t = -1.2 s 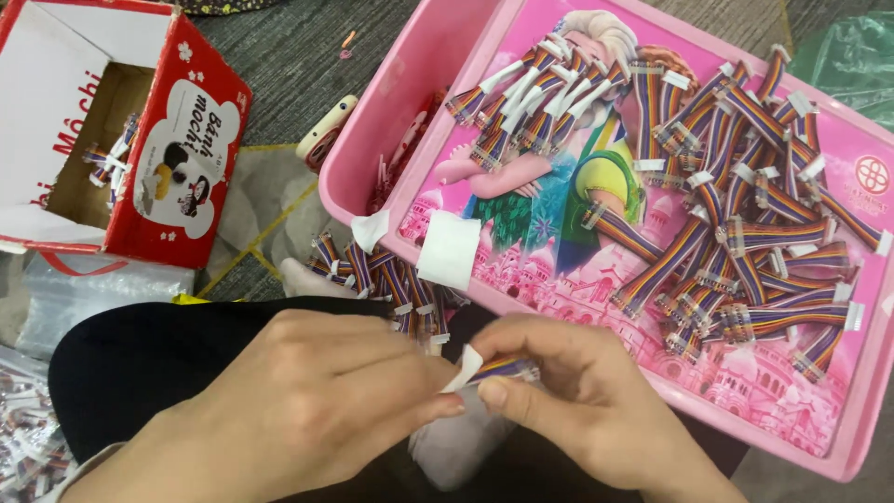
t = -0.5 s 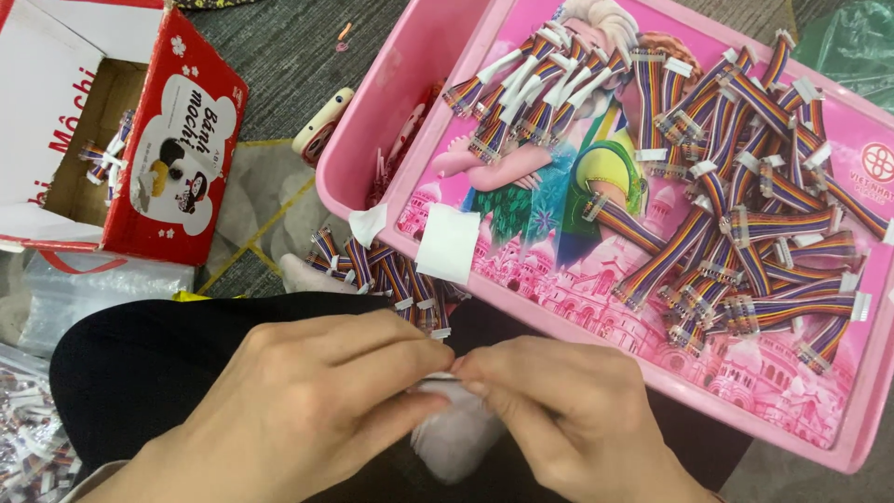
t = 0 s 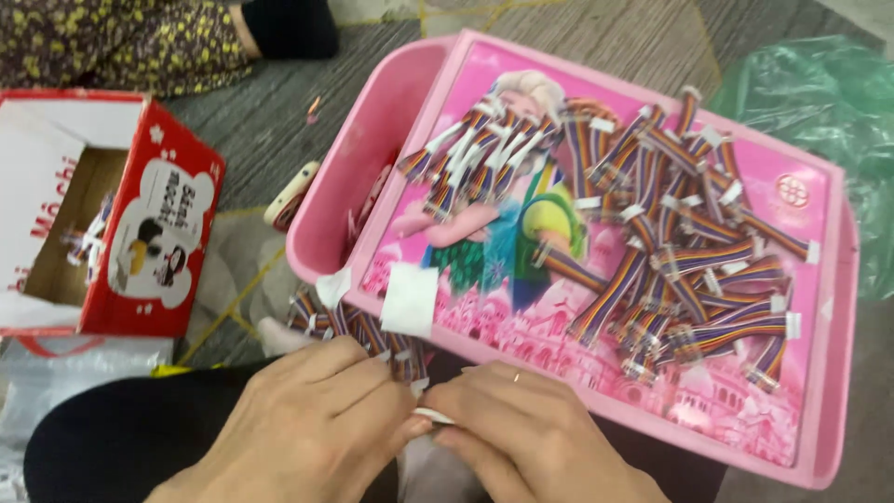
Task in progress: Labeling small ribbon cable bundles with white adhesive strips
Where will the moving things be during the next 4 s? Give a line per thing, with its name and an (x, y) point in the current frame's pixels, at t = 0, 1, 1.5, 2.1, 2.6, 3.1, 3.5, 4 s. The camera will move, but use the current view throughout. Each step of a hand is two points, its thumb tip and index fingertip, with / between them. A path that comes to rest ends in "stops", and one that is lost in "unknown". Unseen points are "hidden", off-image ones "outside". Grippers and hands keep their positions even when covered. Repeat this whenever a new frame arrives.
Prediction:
rainbow ribbon cable with white wrap: (433, 416) (493, 157) stops
rainbow ribbon cable with white connector: hidden (665, 226) (496, 361) (420, 338) (413, 226) stops
white adhesive strip: (409, 299) (409, 299) (409, 299) (409, 299) (409, 299) (409, 299) (409, 299) (418, 279)
left hand: (427, 417)/(405, 410) (667, 206)/(654, 196) (494, 301)/(507, 281) (400, 366)/(411, 358) (395, 269)/(395, 257) (390, 268)/(381, 258) (412, 285)/(406, 266) (408, 282)/(400, 242)
right hand: (443, 441)/(425, 410) (678, 285)/(697, 241) (505, 368)/(464, 390) (459, 373)/(443, 391) (432, 252)/(434, 254) (434, 246)/(429, 254) (436, 247)/(436, 252) (437, 245)/(437, 248)

